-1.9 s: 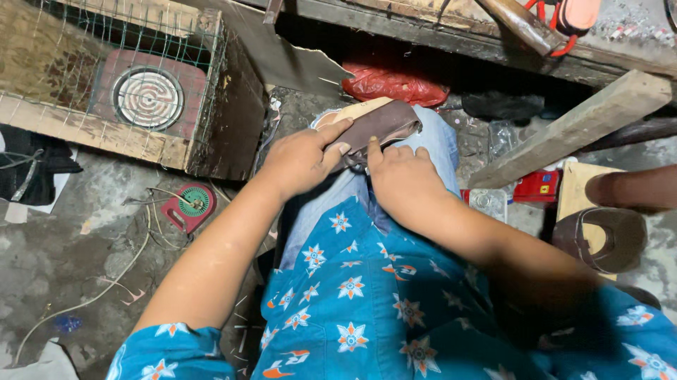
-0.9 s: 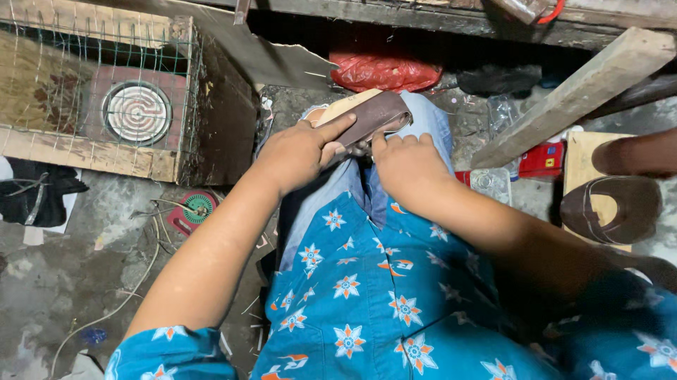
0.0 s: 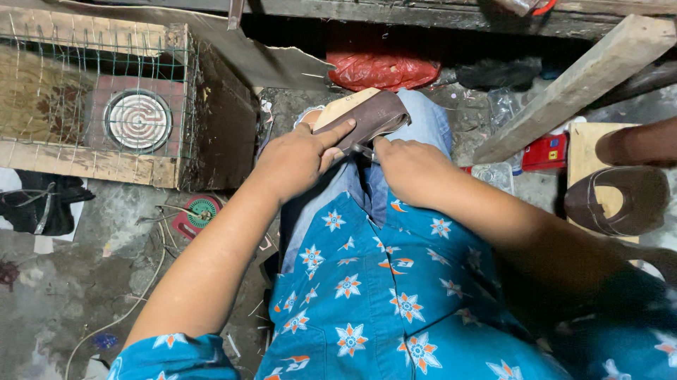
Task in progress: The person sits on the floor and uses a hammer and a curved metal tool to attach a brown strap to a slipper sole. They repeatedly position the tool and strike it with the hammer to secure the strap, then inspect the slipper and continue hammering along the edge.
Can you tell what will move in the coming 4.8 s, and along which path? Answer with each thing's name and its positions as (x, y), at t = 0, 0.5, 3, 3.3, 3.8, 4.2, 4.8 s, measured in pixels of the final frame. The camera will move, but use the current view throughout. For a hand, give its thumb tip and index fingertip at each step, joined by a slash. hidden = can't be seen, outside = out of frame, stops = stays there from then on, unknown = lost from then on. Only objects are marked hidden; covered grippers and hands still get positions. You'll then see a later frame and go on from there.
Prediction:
brown shoe on a wooden last: (362, 118) (364, 120) (359, 134) (356, 138) (351, 140) (351, 136) (354, 126)
metal pincers with grey handles: (365, 151) (367, 152) (413, 212) stops
cobbler's hammer with wooden handle: (518, 5) (518, 5) outside (445, 127) (374, 138) (346, 155) (337, 138)
left hand: (338, 151)/(352, 120) (339, 154)/(352, 122) (332, 161)/(333, 132) (333, 161)/(335, 136) (332, 161)/(336, 139) (333, 159)/(337, 134) (319, 167)/(307, 129)
right hand: (391, 163)/(383, 143) (389, 165)/(390, 158) (475, 8)/outside (447, 158)/(452, 145) (392, 162)/(408, 151) (379, 179)/(390, 165) (382, 172)/(375, 127)

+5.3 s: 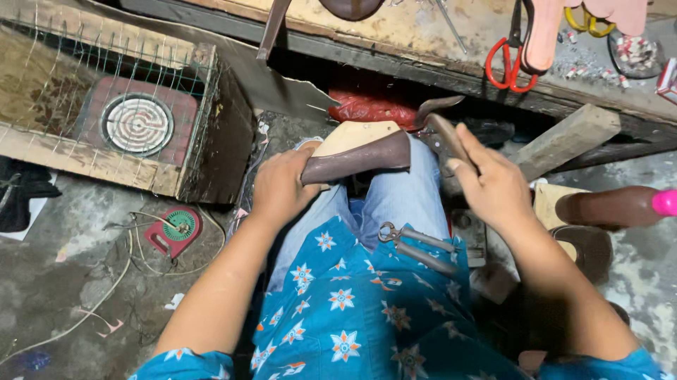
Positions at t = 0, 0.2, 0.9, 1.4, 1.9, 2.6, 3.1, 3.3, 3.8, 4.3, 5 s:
brown shoe on a wooden last: (358, 154) (330, 134) (269, 111) (317, 108) (302, 129) (348, 146) (347, 164) (345, 170) (299, 109) (299, 161) (275, 186)
metal pincers with grey handles: (415, 245) (415, 245) (405, 214) hidden hidden (419, 211) (419, 211) (419, 211) hidden hidden hidden
cobbler's hammer with wooden handle: (446, 135) (473, 88) (488, 63) stops
left hand: (323, 190)/(315, 154) (315, 180)/(309, 157) (273, 148)/(284, 118) (317, 153)/(340, 126) (246, 105)/(320, 90) (328, 142)/(370, 142) (337, 172)/(370, 158) (336, 170)/(367, 160) (289, 120)/(290, 89) (262, 122)/(309, 121) (289, 164)/(242, 114)
right hand: (454, 167)/(462, 127) (476, 123)/(487, 79) (412, 227)/(411, 207) (416, 197)/(397, 168) (358, 199)/(351, 151) (390, 130)/(389, 55) (335, 121)/(327, 98) (326, 115)/(322, 102) (335, 180)/(329, 142) (323, 168)/(332, 107) (250, 152)/(236, 142)

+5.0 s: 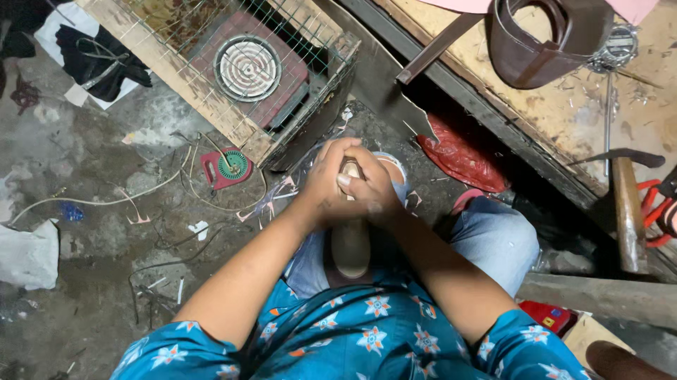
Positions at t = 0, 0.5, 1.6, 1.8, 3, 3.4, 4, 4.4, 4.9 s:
brown shoe on a wooden last: (350, 222) (353, 229) (350, 167) (342, 161) (367, 171) (386, 163) (384, 177) (378, 174) (384, 181)
metal pincers with grey handles: hidden hidden (466, 318) (469, 315) (397, 235) (389, 231) (392, 237) (394, 228) (412, 238)
left hand: (374, 209)/(357, 139) (378, 209)/(356, 152) (336, 163)/(353, 135) (352, 177)/(338, 131) (392, 76)/(394, 101) (416, 97)/(408, 123) (413, 113)/(400, 137) (403, 97)/(397, 120) (410, 103)/(398, 128)
right hand: (345, 180)/(335, 159) (350, 183)/(344, 167) (456, 334)/(480, 313) (458, 331)/(475, 319) (399, 231)/(379, 207) (396, 217)/(364, 203) (385, 212)/(376, 212) (386, 210)/(374, 204) (405, 237)/(393, 224)

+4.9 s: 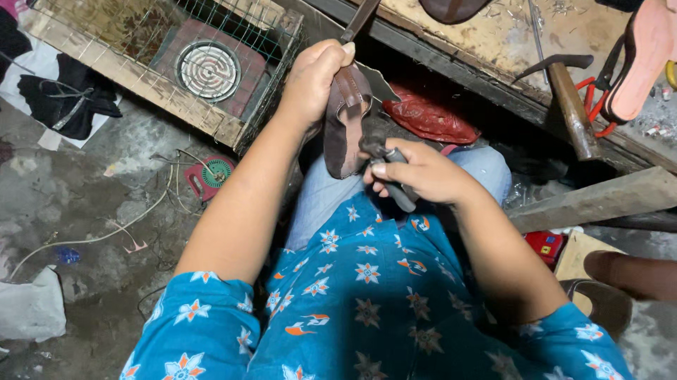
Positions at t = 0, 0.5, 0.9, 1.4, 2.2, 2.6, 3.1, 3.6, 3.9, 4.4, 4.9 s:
brown shoe on a wooden last: (346, 119) (357, 122) (361, 134) (371, 91) (342, 121) (336, 120) (357, 127) (340, 114) (334, 116) (341, 126) (362, 177)
metal pincers with grey handles: (387, 173) (384, 167) (384, 169) (394, 114) (378, 169) (367, 155) (380, 160) (358, 148) (347, 152) (387, 170) (412, 188)
left hand: (349, 41)/(346, 66) (371, 79)/(358, 92) (364, 96)/(351, 111) (359, 36)/(349, 64) (336, 72)/(328, 92) (331, 70)/(323, 89) (350, 85)/(344, 102) (323, 109)/(327, 79) (332, 126)/(335, 84) (341, 144)/(336, 86) (371, 215)/(339, 156)
right hand: (378, 168)/(366, 162) (374, 185)/(367, 168) (374, 180)/(380, 162) (409, 134)/(409, 86) (378, 157)/(354, 156) (364, 173)/(361, 151) (391, 181)/(403, 166) (361, 167)/(374, 156) (349, 170)/(357, 153) (364, 178)/(363, 158) (393, 195)/(386, 170)

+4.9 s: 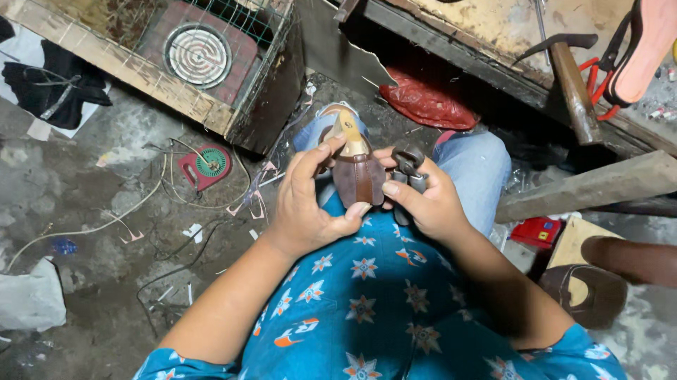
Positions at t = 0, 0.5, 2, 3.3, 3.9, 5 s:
brown shoe on a wooden last: (354, 166) (354, 169) (346, 169) (345, 98) (337, 102) (336, 114)
metal pincers with grey handles: (407, 177) (406, 187) (388, 219) (371, 131) (363, 134) (347, 138)
left hand: (365, 205)/(329, 145) (355, 215)/(341, 153) (360, 229)/(327, 144) (344, 122)/(351, 66) (336, 120)/(342, 77) (331, 123)/(338, 93)
right hand: (388, 185)/(380, 158) (388, 195)/(383, 168) (386, 234)/(364, 205) (372, 151)/(378, 125) (359, 154)/(362, 130) (345, 152)/(358, 137)

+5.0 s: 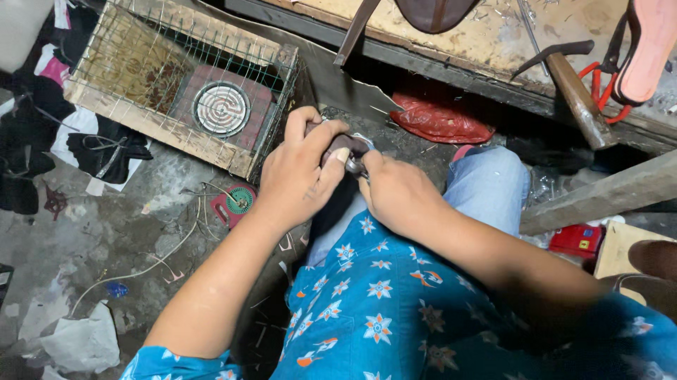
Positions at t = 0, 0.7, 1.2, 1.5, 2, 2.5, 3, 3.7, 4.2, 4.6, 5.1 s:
brown shoe on a wooden last: (343, 151) (337, 155) (329, 143) (330, 143) (330, 143) (336, 149) (333, 151) (322, 150) (324, 153) (318, 157) (408, 192)
metal pincers with grey handles: (358, 169) (357, 176) (328, 188) (346, 189) (340, 188) (360, 197) (345, 181) (327, 192) (333, 182) (357, 201) (459, 257)
left hand: (340, 159)/(343, 131) (332, 169)/(337, 139) (307, 130)/(309, 110) (318, 145)/(319, 122) (314, 136)/(316, 112) (327, 154)/(330, 132) (322, 163)/(320, 132) (307, 159)/(294, 126) (317, 162)/(297, 131) (301, 155)/(279, 132) (368, 179)/(362, 165)
right hand: (357, 183)/(368, 166) (347, 189)/(362, 191) (320, 186)/(307, 183) (341, 169)/(321, 179) (336, 196)/(321, 182) (341, 187)/(337, 183) (336, 193)/(332, 188) (318, 199)/(312, 198) (320, 188)/(322, 187) (362, 220)/(360, 198) (456, 239)/(453, 228)

